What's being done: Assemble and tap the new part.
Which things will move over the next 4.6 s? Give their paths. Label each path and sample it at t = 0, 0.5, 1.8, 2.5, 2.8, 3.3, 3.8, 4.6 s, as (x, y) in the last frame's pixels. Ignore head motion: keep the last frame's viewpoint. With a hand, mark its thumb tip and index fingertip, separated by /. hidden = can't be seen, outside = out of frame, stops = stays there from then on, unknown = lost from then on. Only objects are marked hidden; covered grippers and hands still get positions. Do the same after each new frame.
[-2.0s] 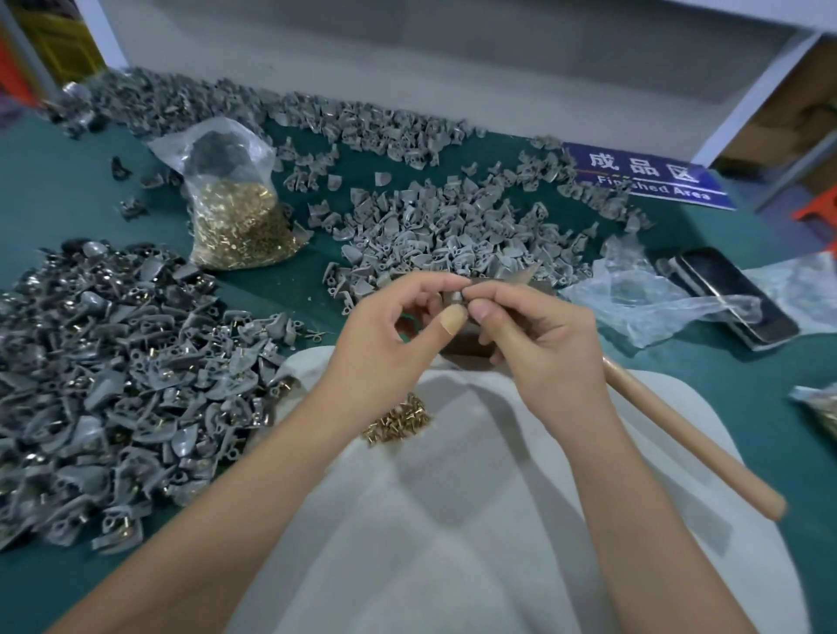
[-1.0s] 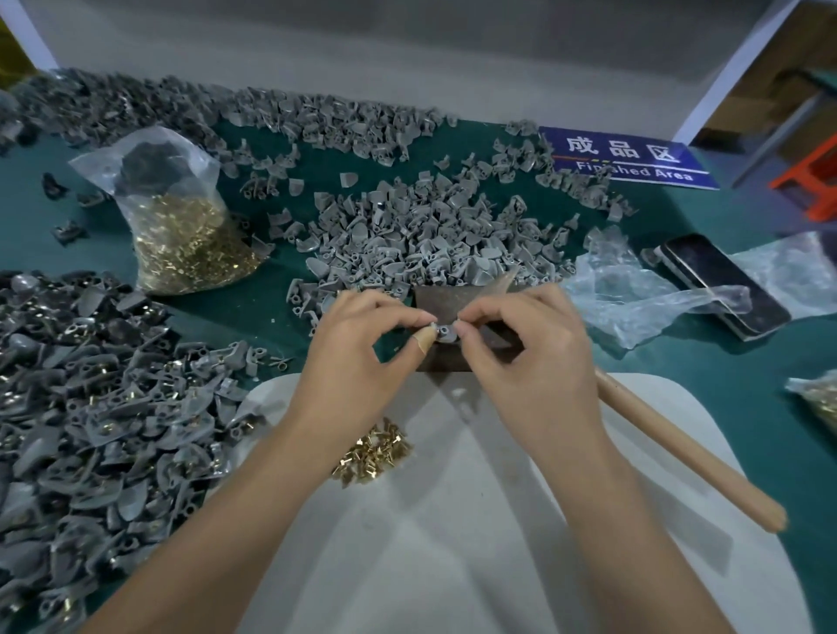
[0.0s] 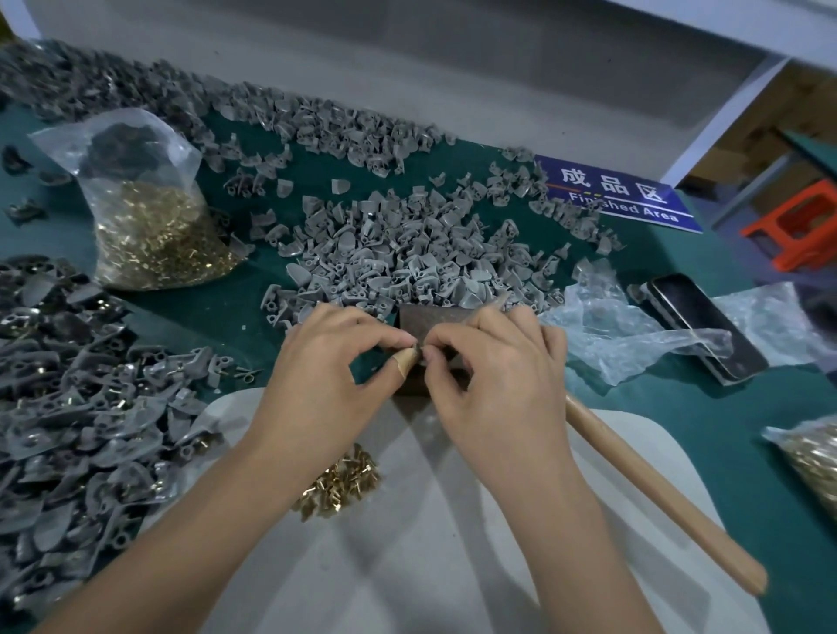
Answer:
wooden-handled hammer: (588, 426) (588, 426) (587, 428) (579, 404) (599, 414) (603, 424) (593, 431) (567, 430)
small gray plastic part: (418, 353) (421, 354) (426, 351) (426, 350) (428, 352) (425, 352) (422, 353) (442, 360)
left hand: (413, 352)/(417, 341) (413, 354)/(418, 344) (412, 350)/(413, 339) (409, 353)/(410, 336) (410, 351)/(410, 343) (409, 352)/(406, 344) (409, 351)/(406, 341) (423, 362)/(421, 365)
right hand: (430, 343)/(427, 350) (432, 343)/(421, 359) (490, 346)/(497, 330) (497, 327)/(499, 286) (529, 317)/(521, 275) (520, 327)/(514, 282) (494, 343)/(482, 304) (504, 349)/(503, 346)

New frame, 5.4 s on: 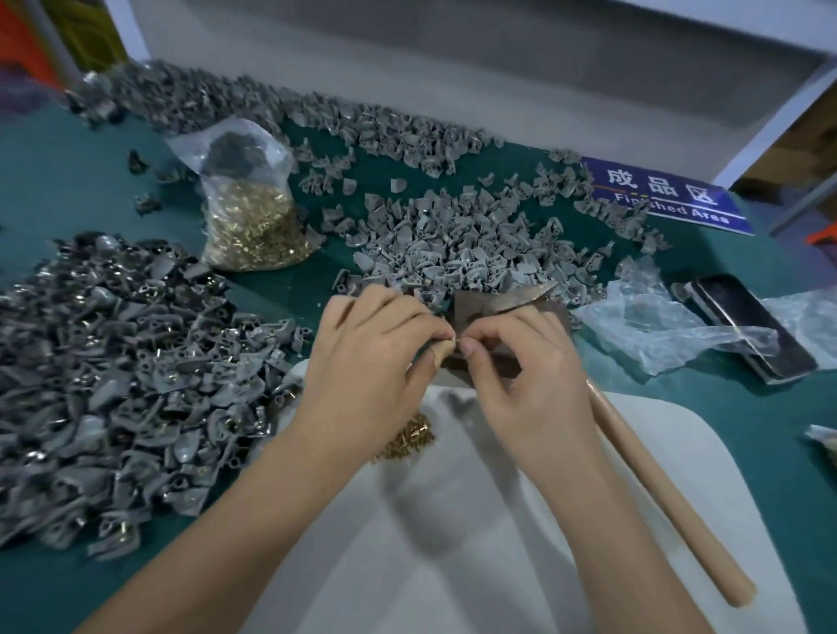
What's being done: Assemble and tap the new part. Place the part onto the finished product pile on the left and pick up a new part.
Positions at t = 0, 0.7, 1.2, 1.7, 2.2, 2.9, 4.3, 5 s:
small gray plastic part: (456, 345) (184, 380) hidden hidden hidden hidden hidden hidden
small gray plastic part: hidden hidden hidden (435, 301) (425, 320) (478, 325) (519, 324) (528, 378)
left hand: (446, 342)/(442, 335) (170, 403)/(168, 390) (355, 404)/(366, 378) (423, 316)/(428, 286) (424, 327)/(431, 308) (477, 299)/(478, 292) (500, 326)/(516, 304) (523, 371)/(522, 328)
right hand: (471, 341)/(467, 344) (191, 381)/(187, 382) (372, 368)/(364, 350) (419, 415)/(412, 410) (422, 421)/(411, 418) (505, 335)/(507, 316) (557, 322)/(554, 301) (588, 314)/(589, 306)

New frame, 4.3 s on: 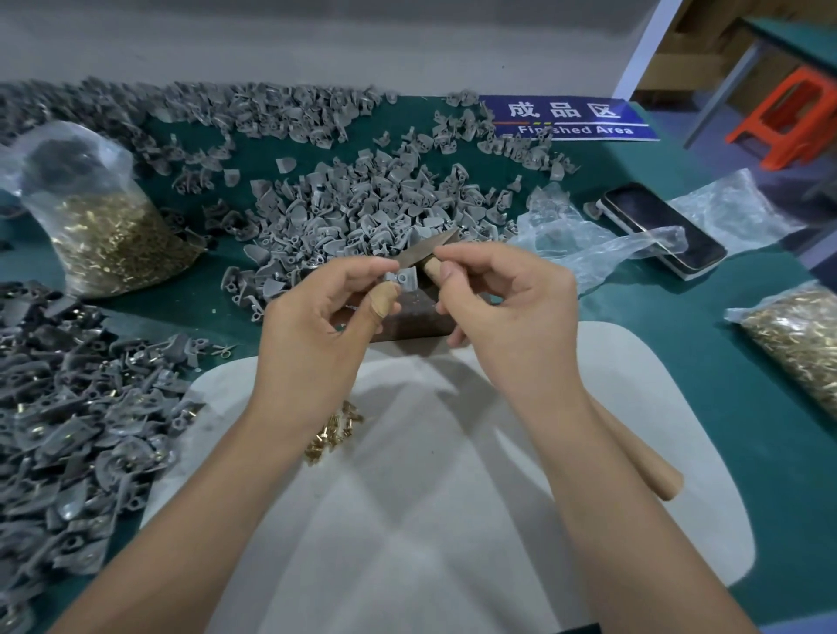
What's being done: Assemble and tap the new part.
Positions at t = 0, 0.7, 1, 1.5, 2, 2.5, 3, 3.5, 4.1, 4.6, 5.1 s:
small gray plastic part: (404, 278) (434, 333) (446, 352) (430, 367) (394, 287) (402, 299) (394, 300) stops
left hand: (391, 286)/(398, 259) (427, 327)/(419, 282) (426, 334)/(431, 306) (431, 382)/(436, 362) (384, 285)/(387, 278) (387, 302)/(392, 296) stops
right hand: (449, 268)/(438, 246) (479, 252)/(476, 243) (488, 248)/(484, 243) (478, 256)/(472, 251) (455, 260)/(451, 257) (418, 284)/(411, 282) (403, 293)/(398, 296) (402, 290)/(399, 295) (406, 286)/(400, 298) (404, 276)/(401, 294) (406, 278)/(402, 299)

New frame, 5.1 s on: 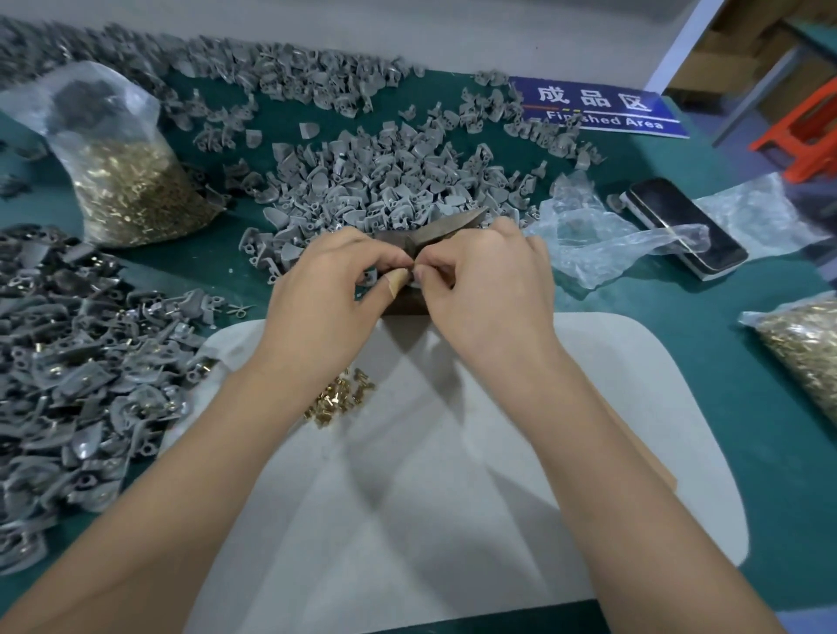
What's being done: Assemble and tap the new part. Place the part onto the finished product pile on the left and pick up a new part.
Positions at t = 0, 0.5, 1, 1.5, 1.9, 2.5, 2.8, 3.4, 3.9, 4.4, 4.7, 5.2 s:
wooden-handled hammer: (539, 337) (538, 339) (568, 314) (585, 277) (548, 299) (554, 316) (557, 315) (545, 341) (535, 338) stops
small gray plastic part: (412, 277) (411, 268) (405, 265) (402, 265) (403, 262) (399, 266) (401, 260) (384, 258) (122, 353) hidden hidden hidden
left hand: (401, 272)/(410, 262) (395, 264)/(397, 262) (388, 259)/(389, 259) (385, 252)/(386, 255) (383, 255)/(384, 255) (384, 255)/(383, 259) (381, 259)/(382, 255) (362, 261)/(367, 260) (88, 351)/(96, 349) (156, 362)/(165, 367) (263, 355)/(263, 319) (267, 364)/(274, 323)
right hand: (428, 252)/(422, 273) (459, 231)/(471, 254) (495, 249)/(508, 232) (528, 174)/(520, 149) (459, 223)/(452, 196) (457, 237)/(450, 210) (486, 250)/(495, 219) (469, 253)/(471, 245) (157, 335)/(186, 346) (266, 310)/(257, 308) (355, 327)/(344, 328) (343, 346)/(316, 332)

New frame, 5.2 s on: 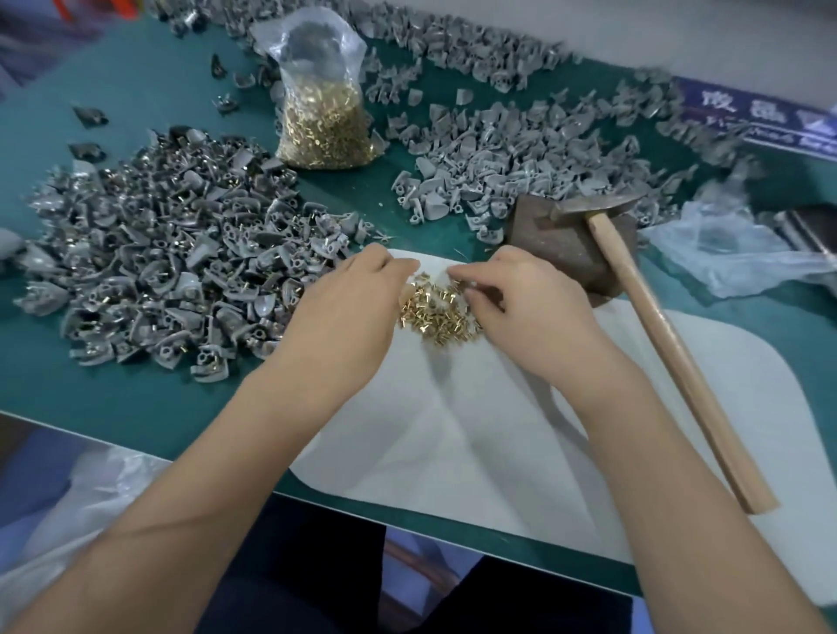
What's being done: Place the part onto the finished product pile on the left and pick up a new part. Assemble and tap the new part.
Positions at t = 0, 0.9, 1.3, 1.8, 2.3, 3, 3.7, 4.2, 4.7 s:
wooden-handled hammer: (664, 335) (664, 335) (664, 335) (664, 335) (664, 335) (664, 335) (664, 335) (664, 335) (718, 313)
small gray plastic part: hidden (492, 233) (514, 194) (537, 215) (545, 229) stops
left hand: (404, 284)/(415, 253) (478, 227)/(487, 215) (499, 202)/(508, 190) (518, 227)/(531, 209) (526, 231)/(535, 217) (528, 229)/(540, 221) (532, 225)/(534, 223) (533, 222)/(531, 221) (526, 219)/(528, 224)
right hand: (467, 288)/(445, 270) (585, 198)/(580, 192) (628, 186)/(613, 189) (609, 190)/(602, 204) (573, 212)/(568, 214) (550, 224)/(548, 229) (555, 221)/(541, 235) (571, 207)/(563, 204) (627, 230)/(652, 228)

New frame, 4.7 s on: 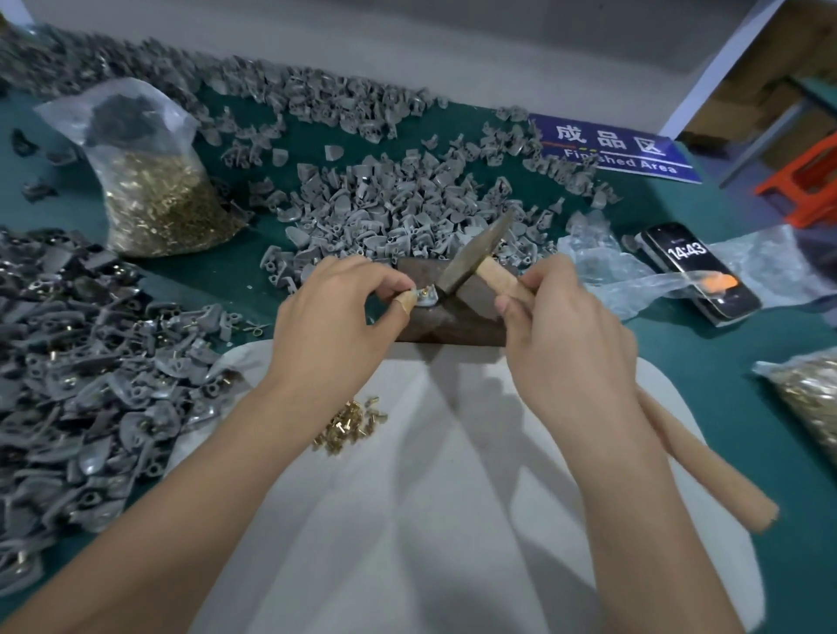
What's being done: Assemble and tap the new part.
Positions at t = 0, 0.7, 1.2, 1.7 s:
wooden-handled hammer: (602, 369) (597, 363) (598, 375) (586, 380)
right hand: (507, 289)/(530, 284) (505, 279)/(502, 233) (494, 290)/(483, 253) (481, 295)/(470, 258)

